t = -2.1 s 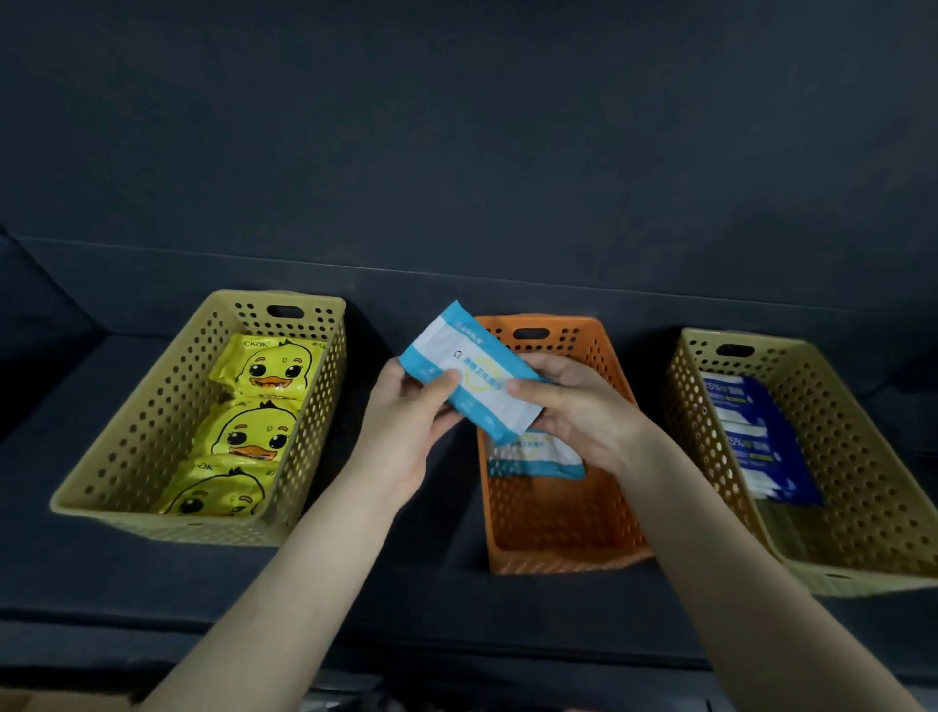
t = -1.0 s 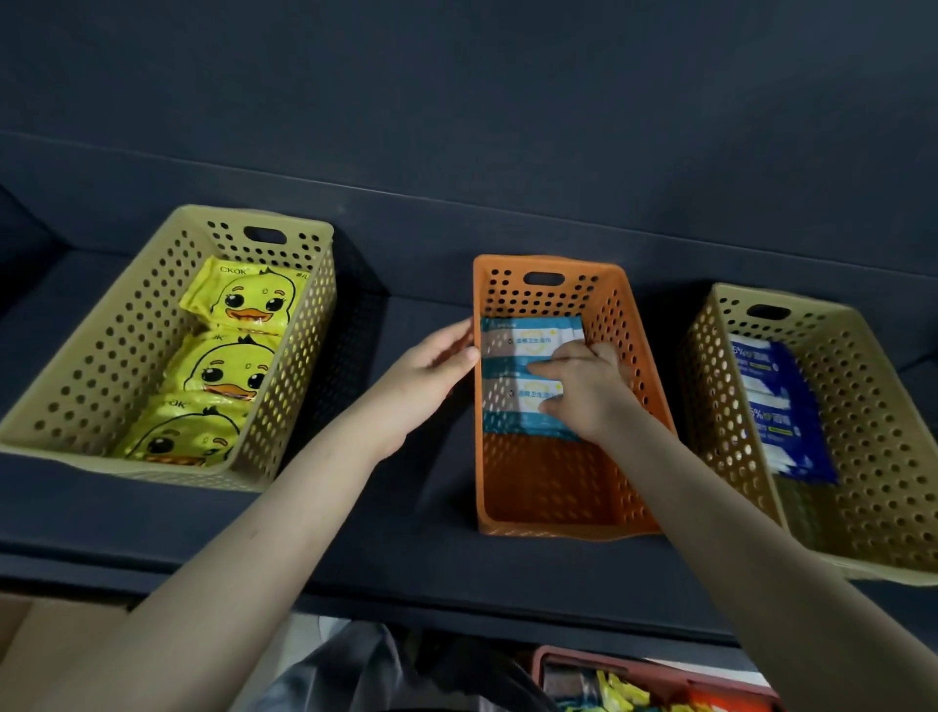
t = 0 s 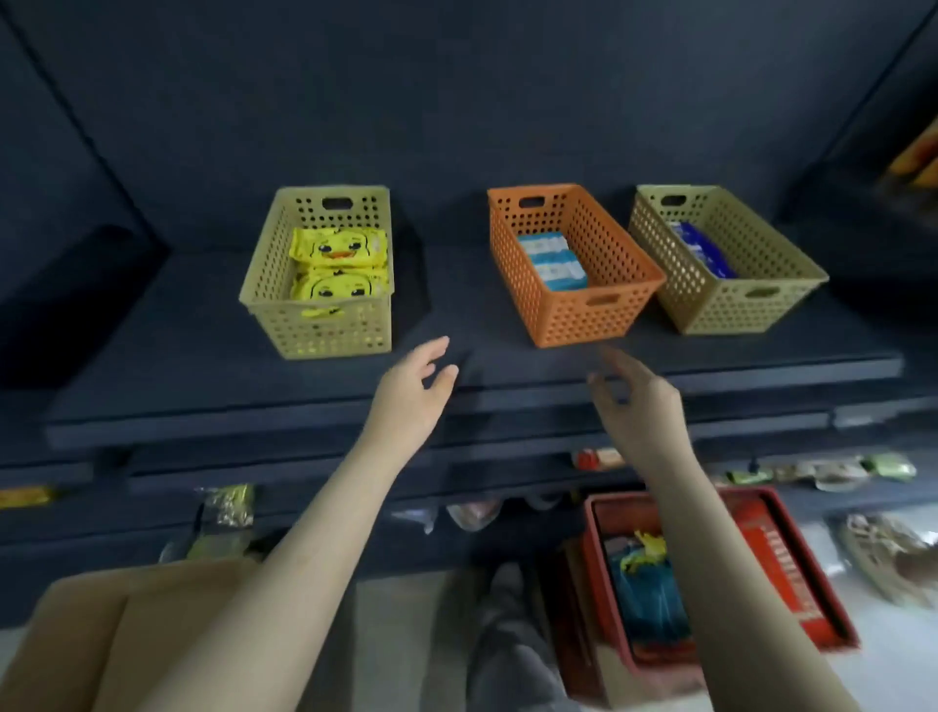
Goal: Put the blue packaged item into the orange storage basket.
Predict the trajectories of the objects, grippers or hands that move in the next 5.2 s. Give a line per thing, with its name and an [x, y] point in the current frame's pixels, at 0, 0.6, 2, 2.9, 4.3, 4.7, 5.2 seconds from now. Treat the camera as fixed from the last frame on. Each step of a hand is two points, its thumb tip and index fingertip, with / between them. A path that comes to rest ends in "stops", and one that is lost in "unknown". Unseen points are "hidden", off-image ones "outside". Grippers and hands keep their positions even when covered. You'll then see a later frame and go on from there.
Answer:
blue and white wipes packet: hidden hidden [713, 596] [891, 488] [612, 178] [580, 256] [572, 271]
blue and white wipes packet: hidden hidden [636, 602] [766, 495] [487, 233] [479, 209] [486, 218]
left hand: [453, 367]/[448, 336] [570, 573]/[564, 546] [642, 588]/[617, 595] [742, 475]/[750, 467] [469, 199]/[491, 221] [451, 198]/[464, 197] [459, 212]/[453, 209]
right hand: [593, 376]/[597, 346] [727, 599]/[722, 575] [729, 611]/[723, 592] [821, 456]/[816, 443] [602, 208]/[597, 190] [560, 287]/[543, 276] [552, 296]/[546, 284]

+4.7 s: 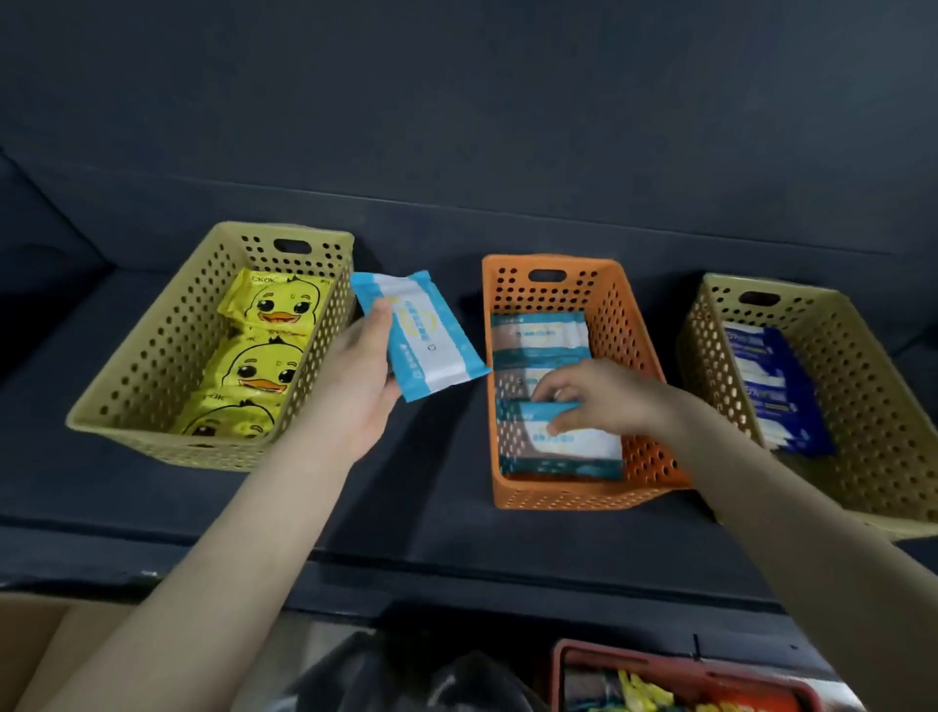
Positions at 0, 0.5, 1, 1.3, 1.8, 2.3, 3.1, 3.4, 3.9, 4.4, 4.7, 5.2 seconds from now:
blue and white wipes packet: [419, 333] [449, 326] [500, 330] [539, 344] [553, 418] [547, 436] [556, 442] stops
left hand: [390, 302]/[412, 300] [416, 306]/[416, 294] [471, 316]/[476, 310] [509, 299]/[507, 291] [505, 310]/[485, 268] [500, 309]/[484, 268] [514, 310]/[494, 263] [441, 348]/[434, 287] outside outside outside outside
right hand: [547, 429]/[529, 401] [537, 431]/[534, 410] [542, 317]/[528, 331] [551, 333]/[544, 315] [552, 423]/[569, 376] [549, 437]/[580, 398] [553, 384]/[567, 355] [597, 379]/[617, 327] outside outside outside outside

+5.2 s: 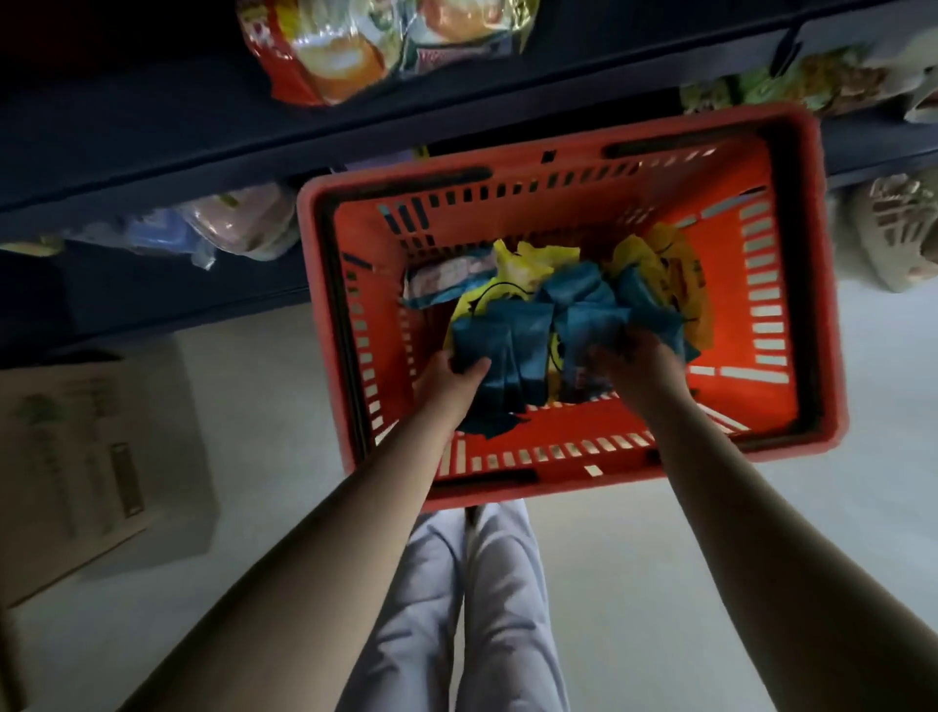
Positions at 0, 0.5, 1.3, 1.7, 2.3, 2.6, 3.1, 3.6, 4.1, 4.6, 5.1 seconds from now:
right hand: [592, 343]/[611, 344] [587, 339]/[603, 318] unknown

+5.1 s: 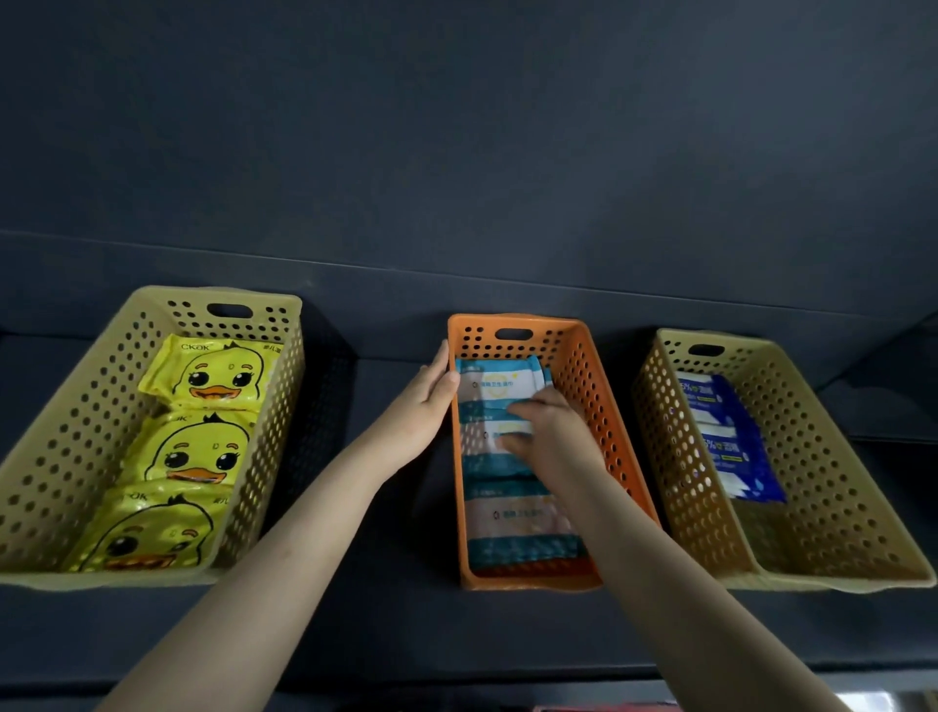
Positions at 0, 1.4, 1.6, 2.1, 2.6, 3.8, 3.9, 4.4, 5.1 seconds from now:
blue and white wipes packet: hidden hidden hidden outside outside outside outside [688, 595] [519, 497]
blue and white wipes packet: hidden outside outside outside outside outside outside [440, 592] [418, 375]
left hand: [458, 366]/[448, 336] outside outside outside outside outside/[697, 686] [640, 690]/[638, 644] [430, 533]/[419, 482] [389, 359]/[377, 347]
right hand: [502, 433]/[511, 400] outside outside outside outside outside outside/[834, 702] [702, 587]/[707, 556] [522, 492]/[497, 456]

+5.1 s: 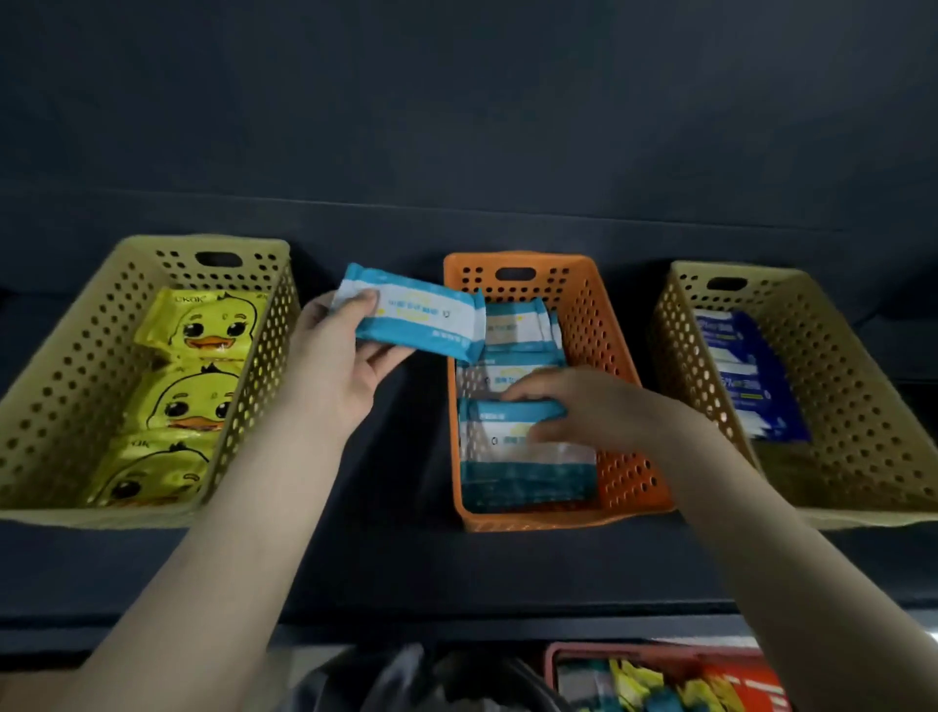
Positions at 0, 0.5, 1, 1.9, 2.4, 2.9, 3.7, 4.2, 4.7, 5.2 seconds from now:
blue and white wipes packet: [522, 439] [524, 459] stops
blue and white wipes packet: [410, 313] [428, 312] [495, 282] [510, 347] [509, 344] [507, 316] [504, 323] stops
left hand: [379, 297]/[367, 286] [385, 293]/[386, 272] [422, 270]/[431, 239] [454, 302]/[459, 281] [451, 302]/[455, 280] [452, 300]/[458, 277] [452, 292]/[446, 273] [344, 468]/[319, 380] outside outside
right hand: [524, 433]/[499, 398] [523, 447]/[503, 406] [527, 280]/[527, 280] [507, 351]/[509, 317] [514, 345]/[512, 308] [526, 309]/[489, 282] [505, 318]/[505, 291] [570, 493]/[585, 419] outside outside

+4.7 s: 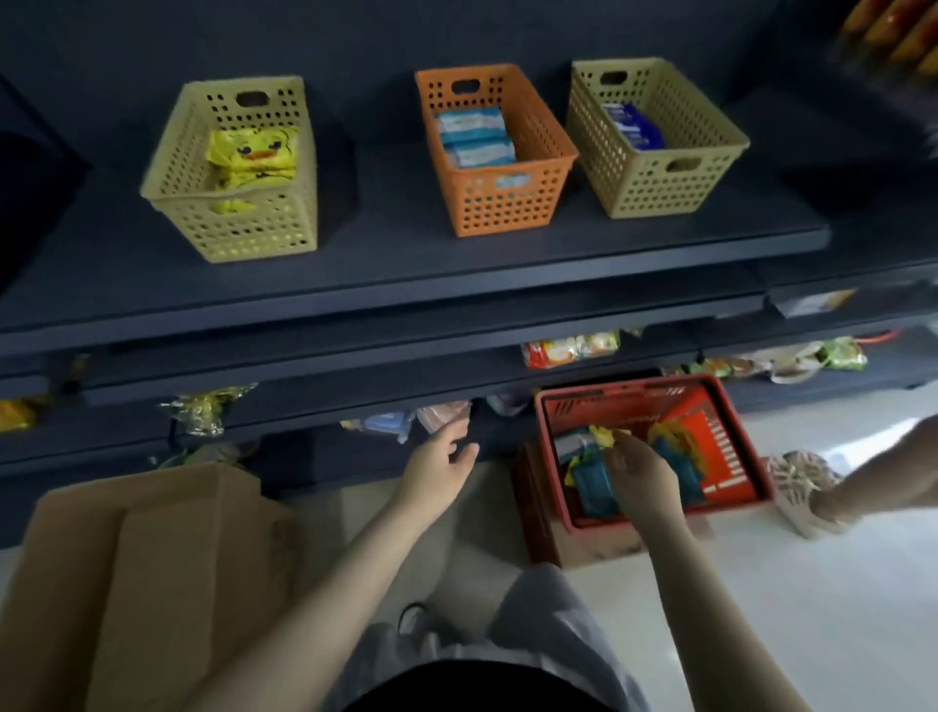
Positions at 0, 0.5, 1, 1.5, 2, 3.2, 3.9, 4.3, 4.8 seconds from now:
blue and white wipes packet: hidden [676, 447] [637, 461] [633, 464] [646, 455] [498, 241] [509, 116] [479, 154] [468, 112]
blue and white wipes packet: hidden [635, 466] [594, 480] [589, 477] [596, 464] [366, 310] [385, 133] [371, 99] [428, 77]
left hand: [474, 443]/[469, 419] [610, 486]/[595, 481] [601, 475]/[582, 478] [588, 468]/[575, 475] [589, 458]/[583, 455] [340, 278]/[351, 269] [347, 131]/[342, 136] [341, 114]/[322, 101] [399, 83]/[385, 60]
right hand: [606, 451]/[609, 434] [740, 478]/[733, 471] [646, 461]/[650, 456] [632, 469]/[643, 456] [651, 456]/[654, 447] [500, 241]/[487, 225] [516, 105]/[511, 79] [477, 140]/[461, 123] [451, 56]/[446, 57]

